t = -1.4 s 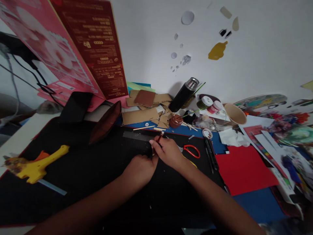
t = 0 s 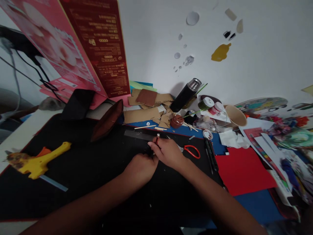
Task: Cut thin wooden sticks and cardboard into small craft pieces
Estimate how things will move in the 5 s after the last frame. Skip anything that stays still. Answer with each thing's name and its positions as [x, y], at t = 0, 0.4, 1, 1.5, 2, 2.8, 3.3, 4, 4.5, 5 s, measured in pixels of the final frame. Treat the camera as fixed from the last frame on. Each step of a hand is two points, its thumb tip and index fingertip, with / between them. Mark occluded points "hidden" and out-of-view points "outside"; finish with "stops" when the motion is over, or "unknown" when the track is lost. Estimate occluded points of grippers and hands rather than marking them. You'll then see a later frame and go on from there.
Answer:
red pencil: [156, 140] [156, 140] [158, 139] [162, 137] [161, 138] [159, 140] [160, 140] [162, 138] [160, 140] [159, 140]
right hand: [149, 143]/[151, 148] [149, 143]/[151, 147] [151, 140]/[153, 145] [154, 139]/[156, 144] [153, 140]/[155, 146] [151, 142]/[154, 149] [152, 142]/[154, 148] [154, 139]/[156, 145] [152, 143]/[154, 149] [151, 143]/[154, 150]

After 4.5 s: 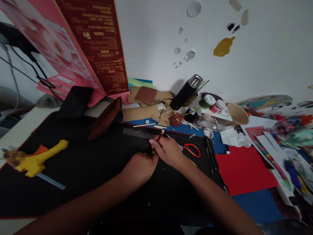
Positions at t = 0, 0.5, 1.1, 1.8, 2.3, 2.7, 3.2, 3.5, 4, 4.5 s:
red pencil: [159, 138] [158, 139] [180, 141] [176, 137] [174, 131] stops
small cardboard piece: hidden hidden [156, 148] [157, 149] [157, 149] [157, 149] [157, 148] [159, 149] [162, 141] [163, 141]
small round red cap: hidden hidden [156, 148] [157, 148] [156, 145] [151, 134] [152, 135] [152, 135] hidden hidden
left hand: [150, 161]/[153, 158] [150, 161]/[153, 158] [149, 156]/[155, 148] [154, 148]/[155, 142] [155, 147]/[154, 146] [151, 135]/[151, 131] [154, 151]/[155, 146] [157, 150]/[155, 150] [165, 144]/[163, 143] [165, 144]/[165, 136]
right hand: [151, 141]/[153, 147] [150, 142]/[153, 148] [170, 137]/[166, 140] [182, 137]/[179, 131] [175, 146]/[171, 144] [169, 152]/[165, 149] [169, 152]/[165, 149] [171, 151]/[167, 149] [193, 149]/[189, 147] [182, 152]/[177, 150]

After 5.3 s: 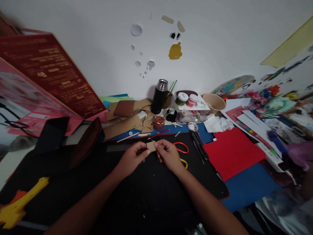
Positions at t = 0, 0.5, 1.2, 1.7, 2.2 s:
red and yellow handled scissors: [176, 149] [176, 149] [176, 149] [170, 150] [169, 151]
small cardboard piece: [151, 147] [151, 149] [150, 152] [144, 148] [144, 149]
left hand: [151, 151]/[150, 150] [150, 152]/[147, 157] [151, 153]/[147, 158] [146, 146]/[141, 153] [146, 147]/[142, 154]
right hand: [154, 143]/[154, 148] [154, 145]/[153, 150] [152, 147]/[153, 153] [171, 149]/[170, 145] [177, 158]/[172, 148]

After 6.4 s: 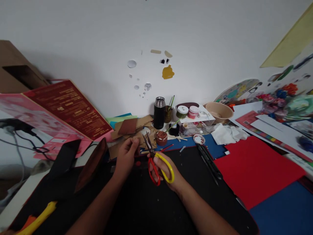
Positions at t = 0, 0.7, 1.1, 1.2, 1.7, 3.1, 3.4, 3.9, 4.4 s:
red and yellow handled scissors: [154, 157] [152, 160] [152, 160] [152, 160] [152, 161] [153, 163] [152, 163] [153, 164] [150, 167]
small cardboard piece: [136, 139] [140, 140] [139, 140] [139, 140] [140, 141] [140, 141] [140, 143] [140, 143] [141, 147]
left hand: [139, 139]/[138, 149] [141, 141]/[138, 150] [142, 141]/[138, 151] [142, 141]/[138, 151] [143, 141]/[140, 151] [145, 143]/[141, 152] [143, 143]/[139, 153] [142, 143]/[138, 153] [143, 145]/[138, 154]
right hand: [154, 157]/[148, 157] [145, 165]/[148, 161] [144, 165]/[148, 161] [144, 165]/[147, 161] [144, 167]/[147, 162] [148, 174]/[147, 166] [148, 175]/[147, 167] [145, 169]/[145, 164] [143, 175]/[141, 167]

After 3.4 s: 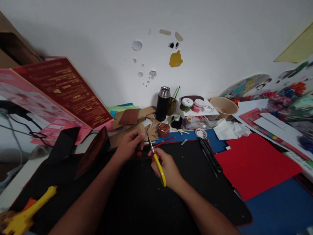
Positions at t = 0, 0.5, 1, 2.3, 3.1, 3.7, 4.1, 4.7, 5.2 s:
small cardboard piece: [143, 133] [143, 133] [144, 137] [146, 140] [146, 141] [148, 139] [147, 139] [145, 140] [143, 141]
left hand: [147, 133]/[142, 143] [146, 133]/[140, 143] [147, 136]/[141, 144] [149, 138]/[142, 146] [151, 139]/[146, 149] [151, 136]/[146, 148] [151, 138]/[145, 148] [149, 138]/[142, 148] [148, 138]/[139, 148]
right hand: [150, 165]/[149, 157] [148, 159]/[147, 154] [146, 165]/[143, 157] unknown

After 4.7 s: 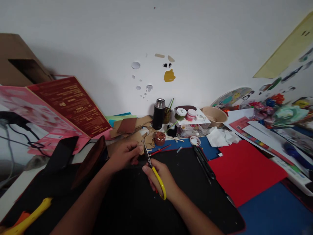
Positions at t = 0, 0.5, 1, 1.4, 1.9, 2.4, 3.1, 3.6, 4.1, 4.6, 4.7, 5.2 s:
left hand: [145, 147]/[139, 156] [144, 147]/[136, 156] [144, 148]/[136, 157] [144, 148]/[136, 157] [145, 148]/[137, 158] [149, 147]/[146, 156] [147, 147]/[143, 156] [146, 148]/[141, 157] [143, 148]/[139, 157] [147, 146]/[142, 155] stops
right hand: [142, 166]/[145, 172] [142, 168]/[143, 172] [141, 168]/[144, 173] [142, 169]/[144, 174] [143, 169]/[146, 175] [145, 164]/[147, 170] [142, 172]/[142, 168] [143, 166]/[145, 174] [141, 168]/[144, 175] [143, 167]/[145, 173] [143, 169]/[144, 173] [139, 182]/[141, 171]

